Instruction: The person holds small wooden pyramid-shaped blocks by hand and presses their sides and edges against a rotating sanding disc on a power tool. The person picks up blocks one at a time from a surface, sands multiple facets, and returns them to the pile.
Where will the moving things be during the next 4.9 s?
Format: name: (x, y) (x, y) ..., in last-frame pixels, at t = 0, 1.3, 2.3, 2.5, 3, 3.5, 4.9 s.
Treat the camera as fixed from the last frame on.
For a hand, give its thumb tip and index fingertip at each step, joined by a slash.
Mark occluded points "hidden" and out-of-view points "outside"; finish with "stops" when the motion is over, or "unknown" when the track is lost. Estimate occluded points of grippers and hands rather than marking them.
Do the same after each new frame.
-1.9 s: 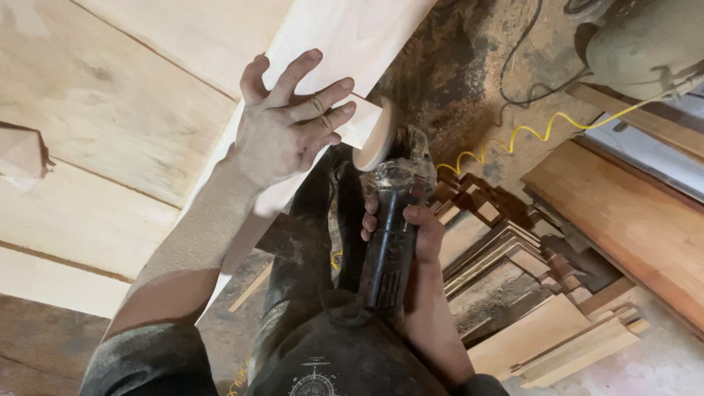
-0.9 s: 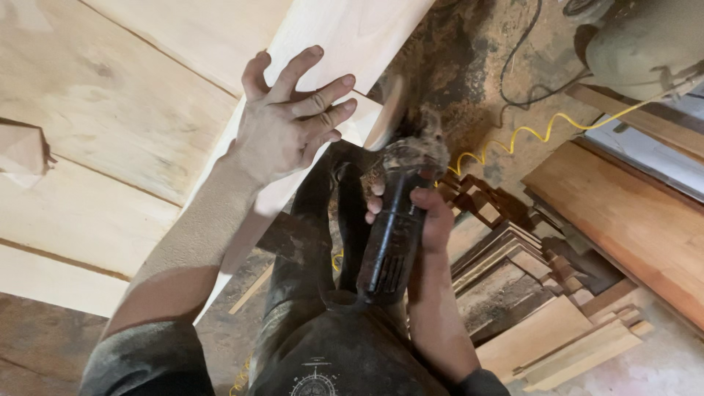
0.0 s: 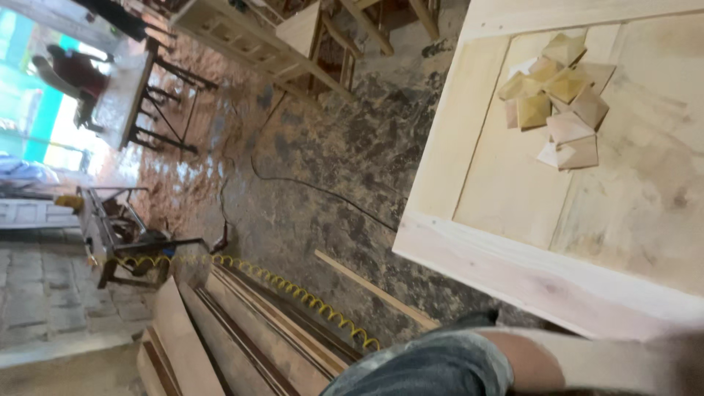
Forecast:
pale whitish wooden pyramid block: hidden hidden hidden hidden (699, 389) outside outside
left hand: (660, 367)/outside (518, 290)/(556, 252) (587, 332)/(636, 317) (628, 347)/(699, 343) (665, 385)/outside (666, 388)/outside (692, 381)/outside
right hand: (572, 309)/(548, 280) (489, 238)/(474, 224) outside outside outside outside outside

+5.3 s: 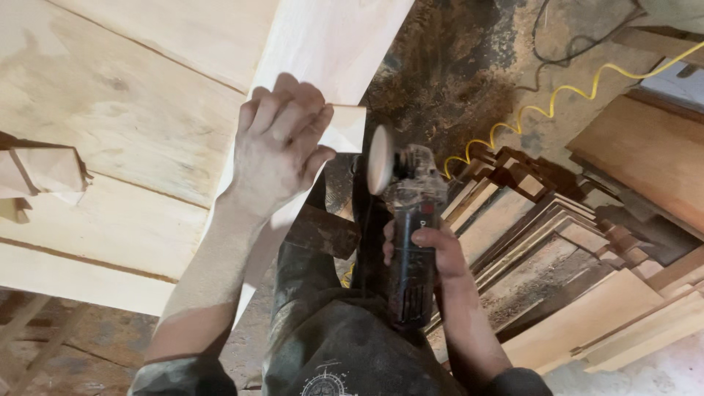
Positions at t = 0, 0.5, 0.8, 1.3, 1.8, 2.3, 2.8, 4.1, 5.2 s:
black angle grinder with sanding disc: (415, 220) (405, 217) (408, 212) (408, 232) (411, 223) (399, 228) (401, 225) (444, 214) (456, 215)
pale whitish wooden pyramid block: (342, 129) (348, 133) (349, 134) (338, 143) (326, 136) (337, 142) (339, 144) (284, 113) hidden
left hand: (338, 156)/(329, 109) (335, 163)/(332, 129) (335, 166)/(334, 134) (311, 156)/(339, 124) (327, 163)/(328, 121) (334, 177)/(330, 144) (334, 179)/(333, 146) (285, 156)/(276, 152) outside
right hand: (414, 236)/(399, 208) (406, 229)/(388, 210) (408, 224)/(390, 206) (408, 242)/(394, 222) (411, 236)/(393, 215) (401, 237)/(382, 219) (403, 235)/(387, 215) (449, 222)/(429, 210) (462, 236)/(443, 211)

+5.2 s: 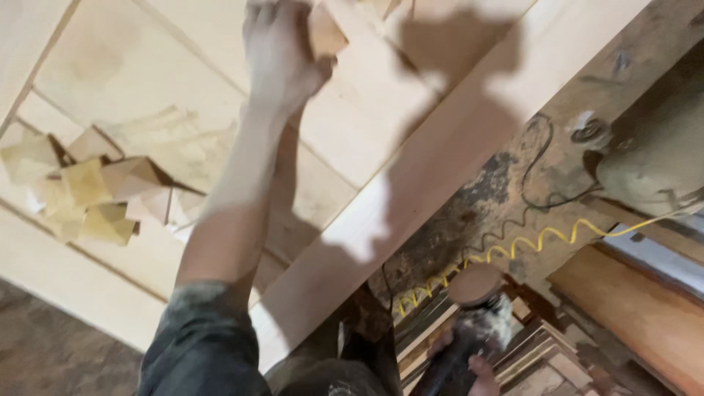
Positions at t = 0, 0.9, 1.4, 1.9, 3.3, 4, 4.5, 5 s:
black angle grinder with sanding disc: (471, 341) (442, 301) (443, 295) (440, 293) (448, 298) (452, 301) (432, 292) (431, 295)
tan wooden pyramid block: (323, 33) (395, 236) (398, 231) (394, 235) (400, 237) (384, 234) (389, 237) (390, 235)
left hand: (343, 70)/(314, 26) (385, 261)/(389, 218) (392, 255)/(387, 214) (386, 259)/(391, 222) (386, 257)/(392, 218) (373, 252)/(370, 222) (374, 256)/(380, 226) (372, 254)/(379, 226)
right hand: (476, 363)/(457, 332) (414, 322)/(447, 294) (415, 317)/(452, 290) (412, 316)/(450, 284) (423, 315)/(456, 292) (429, 322)/(461, 290) (409, 317)/(440, 283) (406, 319)/(440, 289)

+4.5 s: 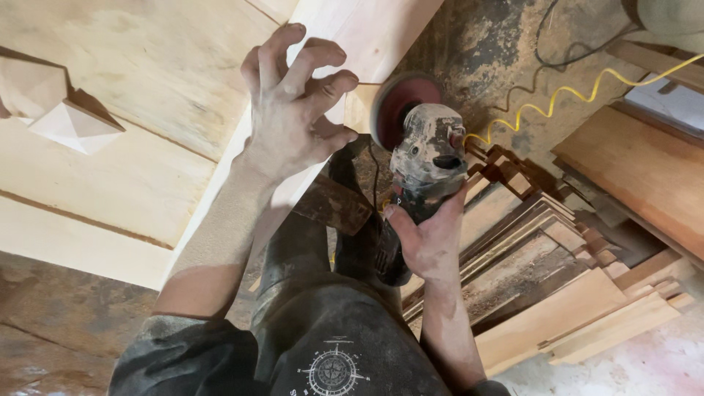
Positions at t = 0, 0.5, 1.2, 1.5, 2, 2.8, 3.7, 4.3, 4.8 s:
black angle grinder with sanding disc: (421, 176) (421, 180) (416, 173) (430, 179) (445, 183) (407, 175) (413, 181) (414, 181) (443, 183)
tan wooden pyramid block: (361, 109) (363, 107) (362, 104) (369, 106) (344, 88) (344, 110) (354, 108) (352, 109) (343, 93)
left hand: (345, 138)/(346, 93) (343, 136)/(344, 94) (349, 135)/(347, 89) (345, 137)/(348, 92) (332, 120)/(327, 42) (352, 143)/(340, 89) (349, 142)/(338, 90) (345, 140)/(340, 86) (337, 126)/(313, 59)
right hand: (393, 208)/(432, 164) (390, 211)/(432, 171) (385, 207)/(422, 166) (399, 201)/(435, 166) (417, 203)/(449, 166) (378, 205)/(414, 160) (385, 204)/(422, 171) (383, 204)/(421, 171) (410, 206)/(448, 171)

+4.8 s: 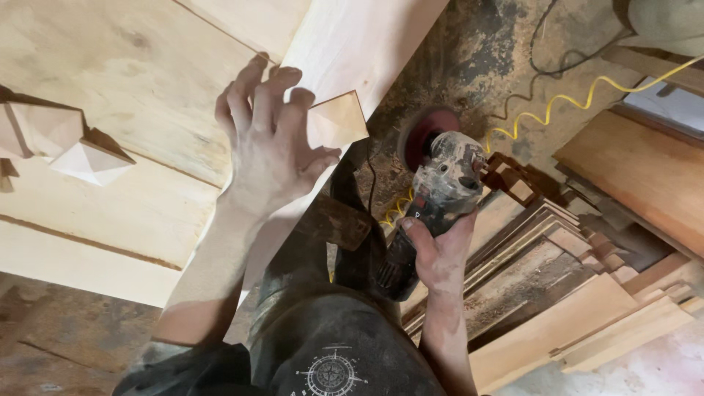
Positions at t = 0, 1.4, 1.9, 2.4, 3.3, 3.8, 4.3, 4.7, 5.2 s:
black angle grinder with sanding disc: (440, 198) (423, 203) (409, 195) (400, 192) (439, 210) (408, 233) (395, 222) (376, 236) (387, 239)
tan wooden pyramid block: (339, 120) (351, 136) (353, 135) (343, 136) (305, 129) (339, 142) (344, 148) stops
left hand: (335, 149)/(309, 91) (343, 162)/(333, 119) (336, 167)/(330, 120) (338, 166)/(329, 119) (312, 165)/(276, 118) (323, 169)/(333, 120) (324, 171)/(338, 129) (318, 177)/(337, 130) (322, 171)/(338, 126)
right hand: (409, 221)/(444, 186) (394, 223)/(430, 189) (380, 223)/(419, 188) (374, 223)/(410, 186) (414, 232)/(447, 196) (413, 247)/(388, 221) (406, 235)/(379, 210) (390, 240)/(364, 229) (396, 245)/(370, 227)

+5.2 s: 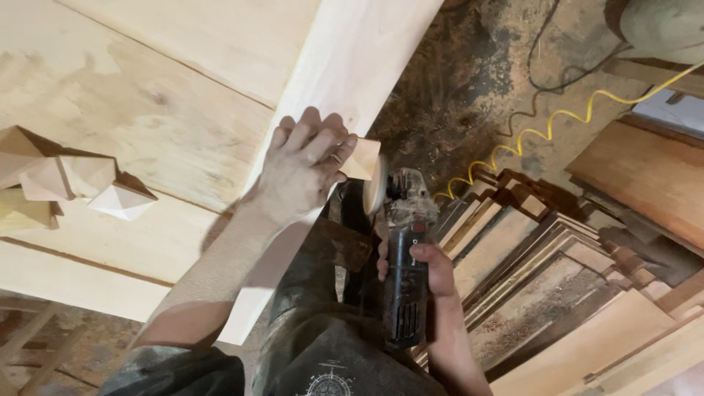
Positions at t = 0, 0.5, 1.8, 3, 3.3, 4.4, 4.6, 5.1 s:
black angle grinder with sanding disc: (407, 244) (406, 249) (406, 234) (415, 238) (406, 241) (408, 231) (430, 214) (418, 241)
tan wooden pyramid block: (359, 158) (358, 156) (362, 158) (343, 145) (351, 158) (360, 162) (354, 158) (355, 151)
left hand: (342, 181)/(354, 139) (344, 180)/(351, 140) (350, 185)/(359, 147) (352, 170)/(324, 155) (351, 180)/(348, 134) (346, 188)/(355, 150) (353, 185)/(345, 143) (336, 169)/(352, 128)
right hand: (416, 249)/(390, 234) (415, 250)/(394, 238) (417, 240)/(391, 224) (419, 245)/(399, 229) (414, 248)/(391, 231) (413, 238)/(395, 211) (437, 231)/(414, 200) (427, 248)/(399, 226)

